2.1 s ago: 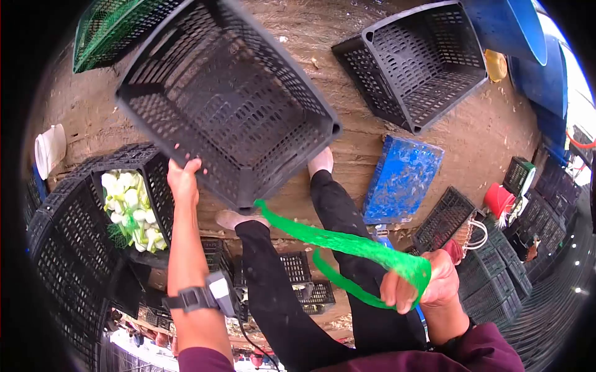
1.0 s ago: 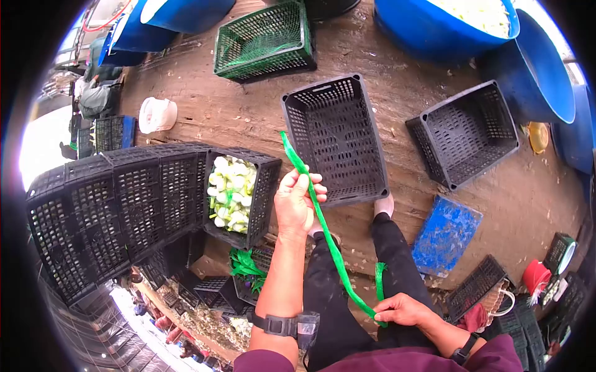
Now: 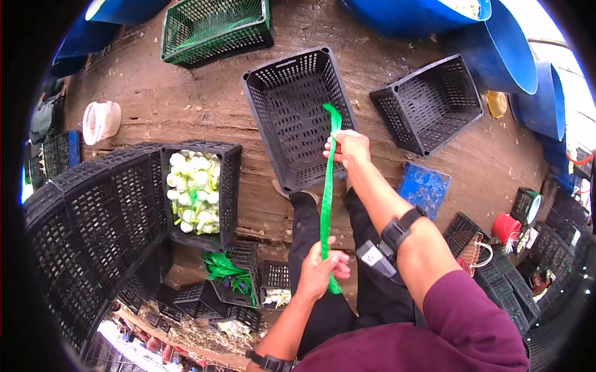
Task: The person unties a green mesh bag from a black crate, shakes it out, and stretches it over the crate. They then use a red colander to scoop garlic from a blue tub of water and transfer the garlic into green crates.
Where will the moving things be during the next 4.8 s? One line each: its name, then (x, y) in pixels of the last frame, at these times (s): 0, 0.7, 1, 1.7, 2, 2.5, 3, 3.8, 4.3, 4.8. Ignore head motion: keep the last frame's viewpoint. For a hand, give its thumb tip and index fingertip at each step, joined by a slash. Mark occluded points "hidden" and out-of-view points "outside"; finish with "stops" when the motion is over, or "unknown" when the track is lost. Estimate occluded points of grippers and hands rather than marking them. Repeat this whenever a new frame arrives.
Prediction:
green mesh bag: (328, 195) (280, 202) (286, 190) (270, 201) (252, 200) (293, 171) (335, 170) (295, 116) (291, 68) (290, 76)
left hand: (339, 257)/(336, 243) (311, 225)/(317, 220) (318, 231)/(308, 227) (303, 233)/(300, 230) (298, 230)/(293, 225) (315, 204)/(317, 201) (310, 183)/(310, 188) (251, 149)/(251, 149) (245, 87)/(243, 90) (235, 87)/(236, 98)
right hand: (335, 134)/(332, 134) (319, 233)/(320, 233) (331, 209)/(345, 225) (319, 238)/(334, 242) (311, 208)/(311, 210) (332, 175)/(333, 179) (367, 195)/(368, 189) (347, 123)/(354, 126) (344, 42)/(353, 52) (344, 61)/(345, 71)

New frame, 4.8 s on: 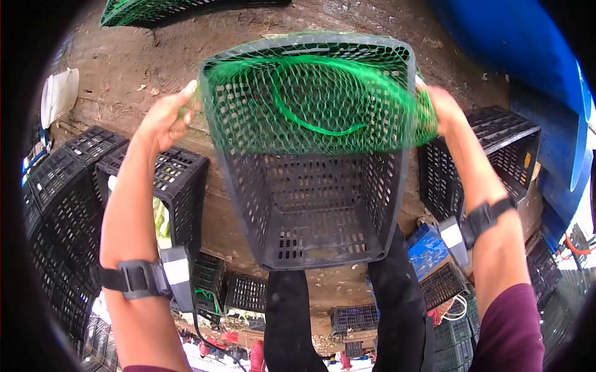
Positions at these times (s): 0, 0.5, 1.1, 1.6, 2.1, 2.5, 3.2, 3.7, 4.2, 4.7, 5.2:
green mesh bag: (312, 98) (312, 158) (280, 239) (302, 203) (311, 201) (307, 180) stops
green mesh bag: hidden hidden hidden hidden hidden hidden hidden (224, 340) (239, 332) (347, 335) (312, 370)
bundle of green mesh bags: (207, 298) (207, 298) (207, 298) (207, 298) (207, 298) (207, 298) (190, 305) (204, 294) (222, 289) (195, 296) (203, 291)
left hand: (193, 84)/(194, 103) (199, 214)/(198, 213) (275, 296)/(268, 293) (256, 275)/(256, 273) (263, 241)/(262, 239) (209, 287)/(205, 289) (213, 328)/(207, 324) (210, 311)/(231, 307) (216, 286)/(219, 286) (181, 313)/(185, 311) (229, 335)/(229, 331)
right hand: (416, 79)/(410, 96) (451, 195)/(444, 194) (367, 271)/(351, 266) (386, 295)/(376, 288) (381, 258)/(378, 250) (384, 258)/(385, 251) (208, 330)/(199, 327) (227, 343)/(228, 343) (240, 333)/(243, 336) outside outside

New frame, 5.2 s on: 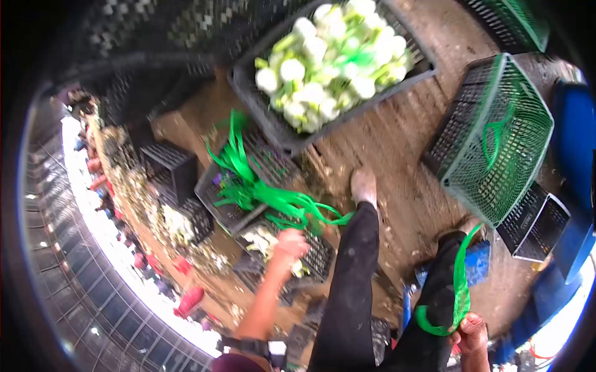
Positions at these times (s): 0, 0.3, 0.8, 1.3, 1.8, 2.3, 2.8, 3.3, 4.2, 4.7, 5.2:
green mesh bag: (460, 298) (533, 292) (567, 261) (562, 293) (561, 321) (553, 303) (554, 279) (548, 273) stops
left hand: (303, 248)/(304, 244) (502, 335)/(504, 321) (545, 298)/(543, 271) (577, 248)/(575, 241) (572, 288)/(559, 290) (559, 308)/(552, 298) (550, 290)/(548, 286) (546, 278)/(544, 275) (566, 255)/(565, 259) (558, 267)/(557, 269) (558, 264)/(559, 263)
right hand: (466, 319)/(459, 325) (533, 310)/(527, 308) (559, 278)/(557, 276) (557, 309)/(557, 305) (556, 331)/(559, 324) (552, 306)/(552, 304) (556, 275)/(555, 274) (551, 270)/(547, 275) (539, 278)/(535, 282) (549, 287)/(554, 284) (543, 285)/(545, 282)

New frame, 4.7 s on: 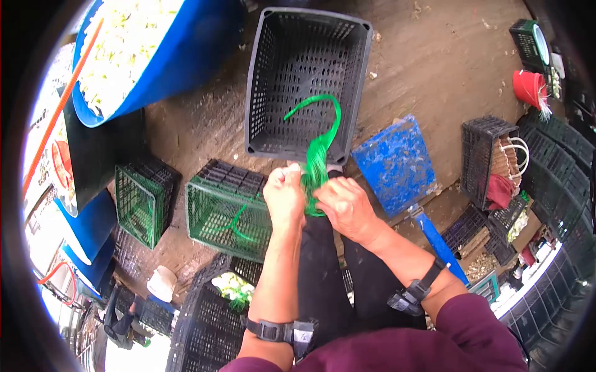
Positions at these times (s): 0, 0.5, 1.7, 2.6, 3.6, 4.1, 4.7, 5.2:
green mesh bag: (318, 163) (326, 147) (310, 57) (316, 57) (320, 51) (316, 71) (294, 61) (294, 49)
left hand: (295, 166)/(296, 175) (299, 139)/(298, 139) (249, 31)/(250, 36) (256, 61)/(252, 59) (260, 2)/(255, 11) (241, 83)/(246, 86) (233, 57)/(240, 70) (237, 72)/(238, 67)
right hand: (321, 208)/(317, 191) (361, 135)/(354, 133) (391, 49)/(388, 52) (373, 63)/(372, 63) (375, 107)/(373, 109) (381, 117)/(376, 119) (298, 39)/(292, 25) outside

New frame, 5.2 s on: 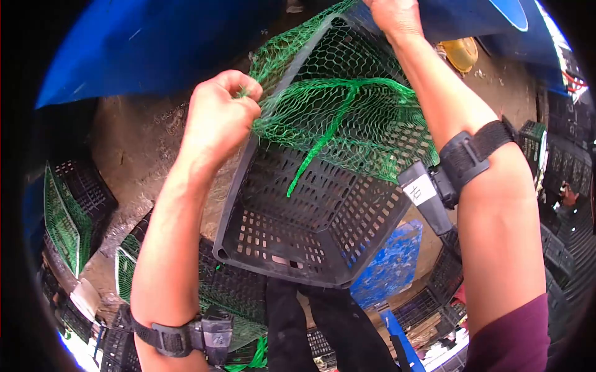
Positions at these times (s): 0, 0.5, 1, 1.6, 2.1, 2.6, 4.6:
black plastic crate: (219, 284) (219, 284) (219, 284) (219, 284) (219, 284) (177, 297) (118, 270)
black plastic crate: (326, 158) (315, 166) (327, 183) (327, 183) (327, 183) (320, 187) (145, 236)
green mesh bag: (233, 325) (233, 325) (233, 325) (233, 325) (233, 325) (162, 314) (113, 276)
green mesh bag: (345, 102) (323, 132) (327, 140) (323, 186) (328, 180) (328, 198) (157, 262)
left hand: (250, 109)/(255, 98) (216, 167)/(215, 171) (205, 205)/(202, 205) (194, 236)/(195, 235) (210, 253)/(198, 245) (195, 309)/(178, 298) outside
right hand: outside (330, 8)/(339, 18) (383, 173)/(379, 147) (346, 301)/(342, 285) (393, 222)/(390, 211) (390, 241)/(398, 219) unknown

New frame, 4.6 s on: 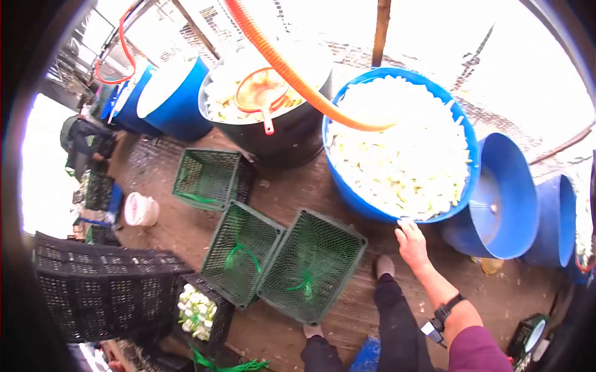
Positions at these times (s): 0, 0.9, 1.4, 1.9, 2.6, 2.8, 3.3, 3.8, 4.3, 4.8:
red colander: (263, 91) (289, 89) (411, 162) (438, 137) (427, 135) (431, 133) (375, 186) (363, 182) (438, 153) (425, 147)
scoop of garlic bulbs: hidden hidden hidden hidden (400, 179) (423, 171) (404, 179) (312, 264) stops
left hand: (272, 368)/(273, 368) (268, 157)/(270, 154) (444, 250)/(443, 243) (357, 153)/(339, 169) (400, 141)/(395, 144) (421, 136)/(415, 137) (378, 189)/(360, 174) (320, 313)/(310, 310) (386, 169)/(366, 175) (401, 156)/(381, 158)
right hand: (396, 235)/(398, 230) (375, 217)/(379, 198) (427, 200)/(421, 207) (452, 158)/(454, 145) (433, 165)/(429, 165) (445, 166)/(442, 162) (410, 212)/(407, 200) (402, 196)/(403, 191) (456, 163)/(454, 154) (430, 176)/(428, 175)

